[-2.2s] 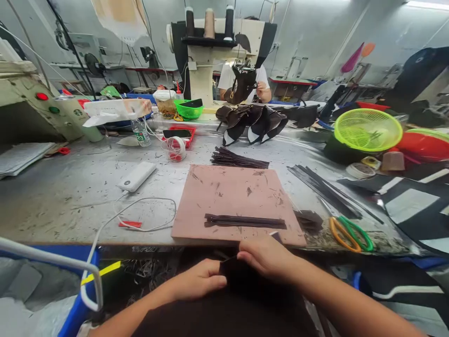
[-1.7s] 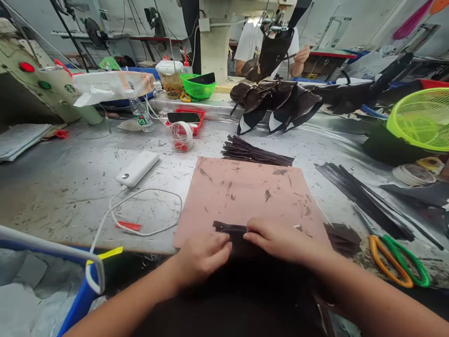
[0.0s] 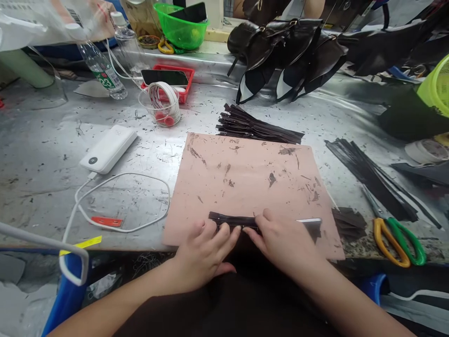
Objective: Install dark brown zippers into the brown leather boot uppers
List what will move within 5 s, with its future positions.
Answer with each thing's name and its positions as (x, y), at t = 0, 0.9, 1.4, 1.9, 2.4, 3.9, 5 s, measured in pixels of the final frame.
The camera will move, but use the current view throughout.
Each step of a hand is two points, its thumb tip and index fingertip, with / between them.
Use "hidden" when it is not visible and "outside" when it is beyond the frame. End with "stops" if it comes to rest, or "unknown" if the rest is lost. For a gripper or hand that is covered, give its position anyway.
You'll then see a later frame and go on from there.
brown leather boot upper: (249, 262) (278, 256) (286, 260) (282, 276) (274, 254) (270, 254) (295, 273)
dark brown zipper: (253, 223) (260, 220) (255, 218) (246, 217) (252, 214) (241, 212) (235, 246)
scissors with orange and green handles: (391, 232) (391, 232) (391, 232) (391, 232) (388, 215) (383, 286) (410, 236)
left hand: (235, 263)/(237, 229) (259, 261)/(265, 241) (267, 269)/(279, 236) (298, 268)/(287, 232) (291, 235)/(295, 220) (289, 233)/(295, 223) (304, 234)/(306, 231)
right hand: (249, 227)/(258, 229) (295, 222)/(296, 212) (301, 225)/(299, 214) (303, 225)/(303, 213) (381, 231)/(373, 214) (383, 264)/(341, 250) (331, 232)/(322, 230)

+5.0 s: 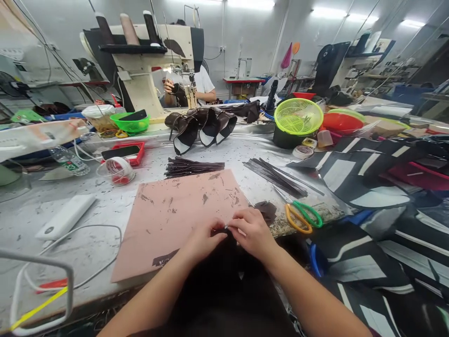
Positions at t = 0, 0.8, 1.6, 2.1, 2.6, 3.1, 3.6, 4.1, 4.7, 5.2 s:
brown leather boot upper: (217, 267) (219, 273) (228, 281) (120, 141) (187, 218) (189, 214) (194, 215) (203, 234) stops
right hand: (231, 225)/(228, 227) (231, 228)/(231, 232) (241, 283)/(239, 283) (133, 103)/(131, 94) (215, 231)/(215, 232) (174, 248)/(176, 251) (176, 230)/(180, 239) (167, 252)/(170, 247) (166, 253)/(171, 250) (164, 248)/(170, 244)

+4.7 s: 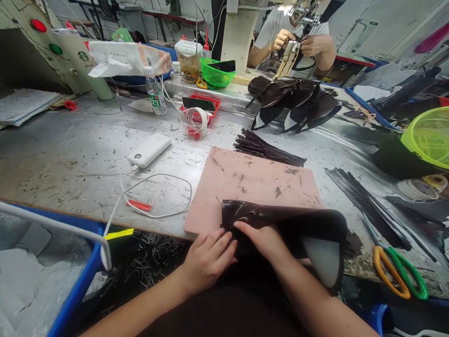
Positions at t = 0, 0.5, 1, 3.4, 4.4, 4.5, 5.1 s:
brown leather boot upper: (288, 227) (287, 227) (285, 228) (283, 215) (271, 207) stops
dark brown zipper: hidden hidden hidden (268, 235) (237, 226) stops
left hand: (234, 256)/(237, 244) (236, 256)/(238, 242) (236, 255)/(239, 242) (257, 257)/(267, 232) (284, 261)/(287, 227) (285, 261)/(288, 227) (290, 258)/(288, 228)
right hand: (237, 221)/(238, 219) (240, 217)/(239, 213) (239, 215)/(237, 212) (282, 222)/(285, 210) (301, 205)/(296, 196) (298, 204)/(294, 197) (302, 209)/(298, 194)

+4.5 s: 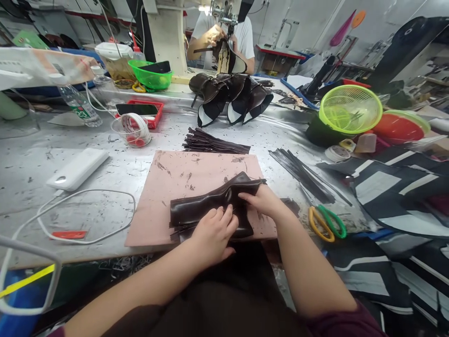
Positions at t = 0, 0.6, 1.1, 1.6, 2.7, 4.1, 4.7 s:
brown leather boot upper: (217, 202) (217, 200) (215, 198) (223, 203) (219, 213) (219, 211) (219, 207)
dark brown zipper: (186, 230) (187, 231) (185, 230) (218, 213) (214, 221) (212, 223) (204, 226)
thin white marking pen: hidden hidden hidden hidden (319, 178) (259, 219) (216, 221)
left hand: (235, 249)/(235, 217) (239, 246)/(236, 218) (238, 245)/(236, 216) (213, 231)/(208, 220) (196, 237)/(202, 232) (197, 241)/(203, 232) (197, 243)/(203, 234)

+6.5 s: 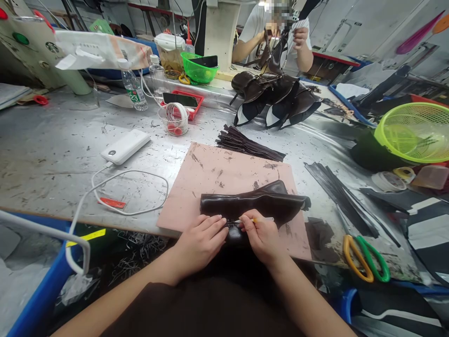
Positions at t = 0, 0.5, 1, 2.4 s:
brown leather boot upper: (251, 208) (251, 208) (252, 217) (251, 252)
dark brown zipper: (234, 223) (234, 223) (242, 222) (244, 281)
thin white marking pen: (255, 221) (256, 221) (331, 251) hidden
left hand: (223, 238)/(229, 230) (223, 238)/(229, 230) (213, 231)/(214, 219) (209, 266)/(215, 245)
right hand: (244, 216)/(240, 223) (244, 216)/(240, 225) (303, 226)/(292, 241) (286, 250)/(281, 237)

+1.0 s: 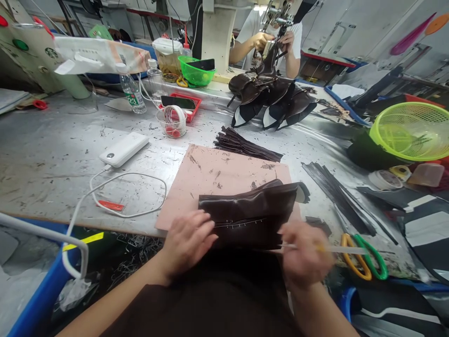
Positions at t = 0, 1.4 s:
brown leather boot upper: (249, 217) (248, 252)
dark brown zipper: (240, 223) (241, 281)
left hand: (211, 231)/(212, 220) (206, 267)/(213, 246)
right hand: (299, 225)/(288, 240) (283, 249)/(278, 236)

